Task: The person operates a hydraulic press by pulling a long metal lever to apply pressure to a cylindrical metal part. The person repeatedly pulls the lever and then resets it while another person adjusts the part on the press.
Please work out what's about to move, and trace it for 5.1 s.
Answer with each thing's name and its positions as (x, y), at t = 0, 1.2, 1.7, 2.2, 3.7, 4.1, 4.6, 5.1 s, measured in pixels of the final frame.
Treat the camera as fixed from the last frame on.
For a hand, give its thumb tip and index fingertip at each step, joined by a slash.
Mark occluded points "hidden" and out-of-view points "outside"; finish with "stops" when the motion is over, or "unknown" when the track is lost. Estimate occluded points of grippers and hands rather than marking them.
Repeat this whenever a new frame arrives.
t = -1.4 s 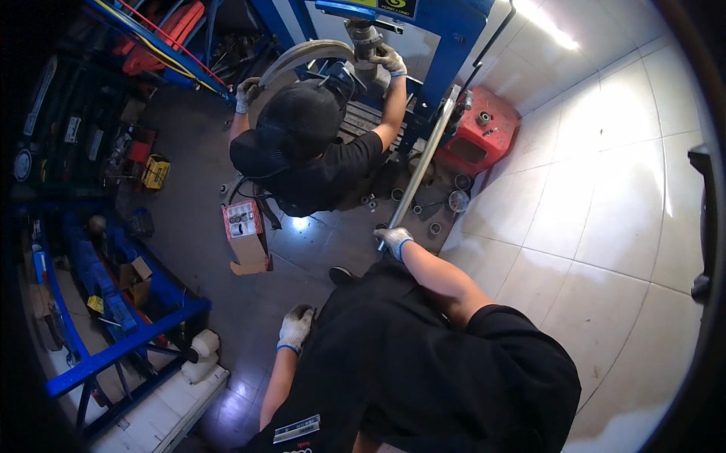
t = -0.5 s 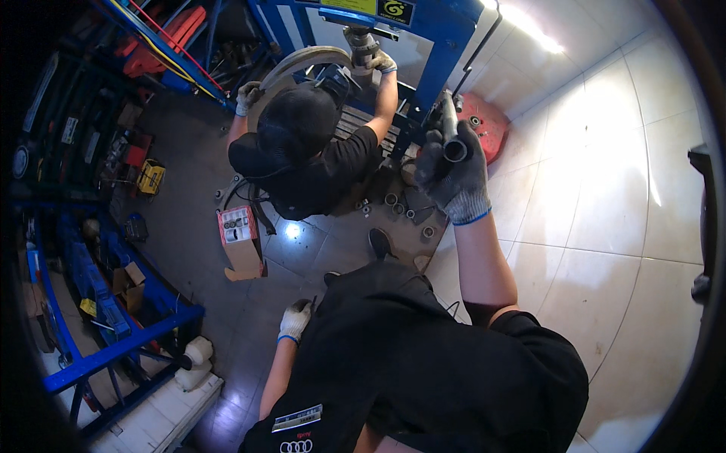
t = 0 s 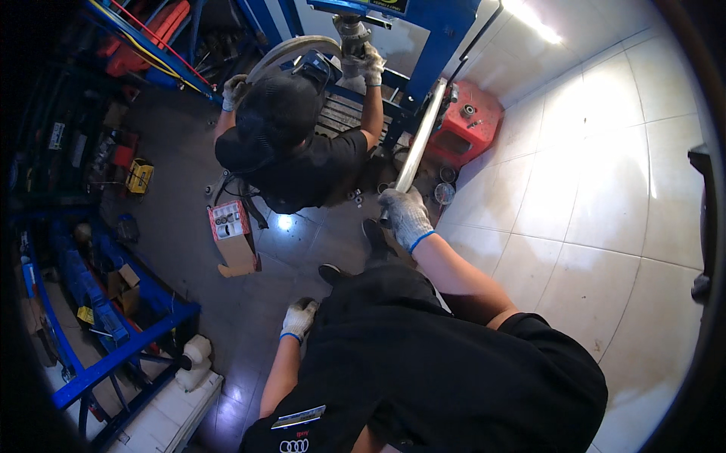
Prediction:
long metal press lever: (422, 136) (477, 144) (445, 141) (457, 125) (442, 150) (434, 162) (439, 139) (432, 161)
left hand: (312, 303)/(312, 300) (306, 288)/(304, 286) (306, 281)/(304, 278) (305, 286)/(305, 284) (307, 301)/(305, 300) (305, 336)/(301, 341) (301, 319)/(303, 323) (310, 340)/(307, 346)
right hand: (383, 194)/(389, 194) (481, 153)/(466, 154) (422, 169)/(414, 175) (451, 137)/(449, 137) (426, 197)/(429, 198) (391, 230)/(397, 230) (456, 162)/(440, 170) (393, 228)/(401, 227)

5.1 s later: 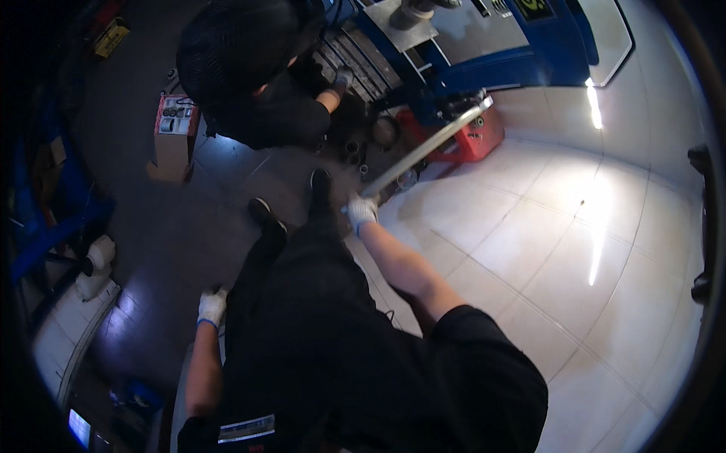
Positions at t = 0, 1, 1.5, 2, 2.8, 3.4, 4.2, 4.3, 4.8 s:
long metal press lever: (423, 149) (427, 146) (500, 160) (423, 148) (446, 158) (411, 145) (410, 148) (411, 150) (426, 148)
left hand: (225, 286)/(219, 290) (215, 284)/(216, 289) (217, 253)/(211, 255) (209, 277)/(203, 275) (378, 234)/(361, 203) (341, 230)/(329, 226) (353, 228)/(353, 221) (347, 235)/(346, 226) (365, 246)/(363, 238)
right hand: (352, 195)/(359, 197) (349, 196)/(365, 202) (490, 199)/(489, 205) (349, 191)/(364, 199) (385, 199)/(385, 197) (380, 172)/(378, 178) (363, 193)/(368, 196) (363, 198)/(364, 205) (367, 207)/(363, 208)

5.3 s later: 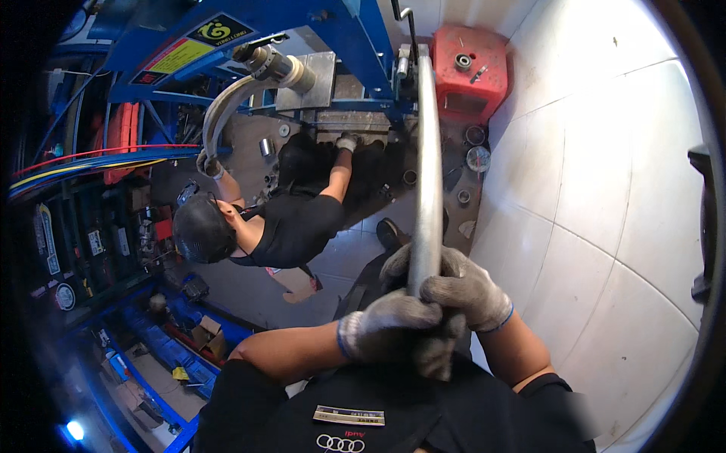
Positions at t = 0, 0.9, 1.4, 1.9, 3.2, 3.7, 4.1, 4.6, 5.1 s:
left hand: (421, 320)/(447, 327) (432, 319)/(447, 312) (419, 275)/(421, 293) (428, 264)/(427, 257) (451, 303)/(454, 307) (445, 272)/(447, 282) (427, 272)/(432, 266) (437, 265)/(442, 298) (437, 276)/(435, 277)
right hand: (428, 291)/(408, 272) (411, 273)/(400, 267) (398, 248)/(399, 252) (407, 236)/(423, 241) (423, 263)/(419, 259) (418, 238)/(420, 243) (406, 241)/(419, 241) (425, 231)/(413, 236) (412, 245)/(431, 250)

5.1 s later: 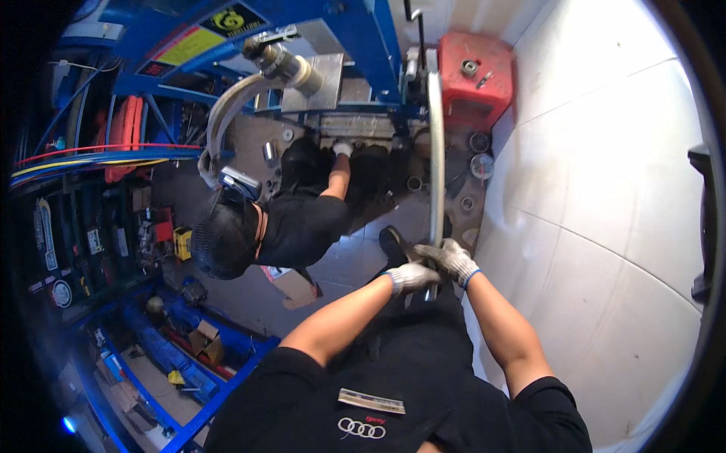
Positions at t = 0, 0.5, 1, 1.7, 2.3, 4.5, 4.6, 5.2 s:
long metal press lever: (438, 170) (435, 163) (445, 156) (442, 166) (438, 166) (444, 148) stops
left hand: (443, 282)/(441, 283) (434, 284)/(439, 273) (461, 283)/(493, 298) (458, 263)/(461, 265) (439, 274)/(436, 277) (444, 275)/(446, 270) (445, 272)/(446, 271) (439, 272)/(438, 269)
right hand: (418, 250)/(437, 255) (415, 251)/(426, 245) (467, 232)/(436, 235) (426, 225)/(437, 236) (416, 244)/(433, 249) (424, 248)/(440, 250) (425, 247)/(441, 249) (421, 253)/(441, 254)

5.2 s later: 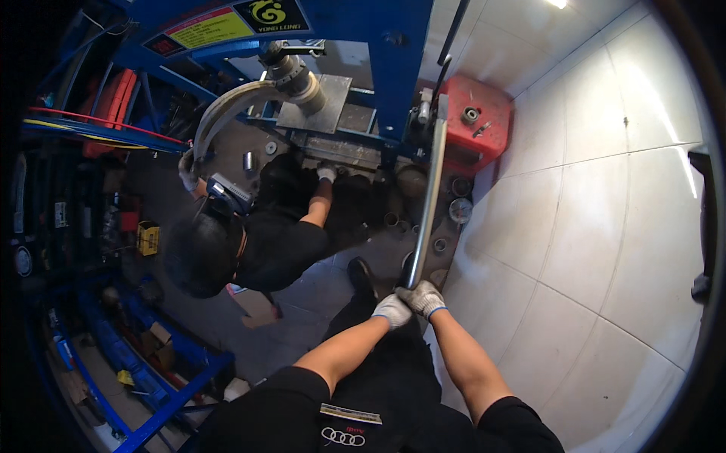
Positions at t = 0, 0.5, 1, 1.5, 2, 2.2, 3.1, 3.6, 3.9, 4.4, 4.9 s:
long metal press lever: (432, 195) (451, 199) (430, 210) (419, 204) (454, 208) (421, 209) (414, 208) (456, 217) (425, 203) (463, 202) (429, 205)
left hand: (412, 312)/(410, 309) (448, 318)/(445, 321) (426, 309)/(425, 308) (400, 309)/(401, 303) (443, 338)/(450, 323) (405, 326)/(406, 317) (397, 335)/(396, 324) (449, 335)/(449, 350) (408, 324)/(408, 321) (475, 326)/(470, 332) (421, 323)/(419, 323)
right hand: (399, 294)/(417, 295) (432, 297)/(417, 291) (403, 281)/(399, 279) (387, 288)/(402, 291) (429, 307)/(415, 303) (386, 303)/(396, 304) (384, 296)/(394, 297) (440, 285)/(430, 304) (392, 296)/(403, 296) (444, 277)/(426, 278) (402, 284)/(419, 285)

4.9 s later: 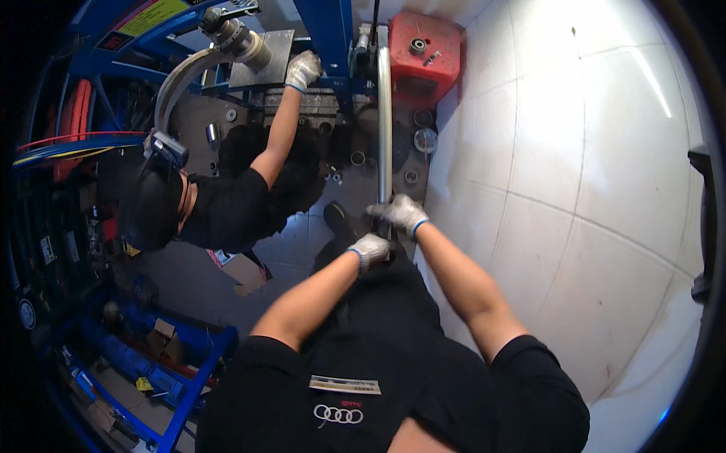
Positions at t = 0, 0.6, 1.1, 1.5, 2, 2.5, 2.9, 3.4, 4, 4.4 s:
long metal press lever: (385, 130) (385, 138) (397, 121) (387, 125) (389, 121) (383, 129) (382, 132) (378, 106) (385, 127) (385, 134)
left hand: (398, 249)/(396, 249) (398, 239)/(398, 231) (421, 222)/(427, 234) (390, 240)/(390, 236) (397, 238)/(411, 243) (396, 228)/(404, 234) (388, 249)/(396, 239) (387, 226)/(403, 236) (401, 244)/(414, 252) (391, 252)/(393, 247)
right hand: (370, 209)/(388, 210) (373, 225)/(385, 228) (414, 207)/(388, 211) (369, 218)/(381, 222) (383, 205)/(379, 213) (373, 209)/(372, 211) (365, 211)/(374, 214) (383, 176)/(386, 196) (383, 220)/(375, 220) (362, 226)/(372, 229)

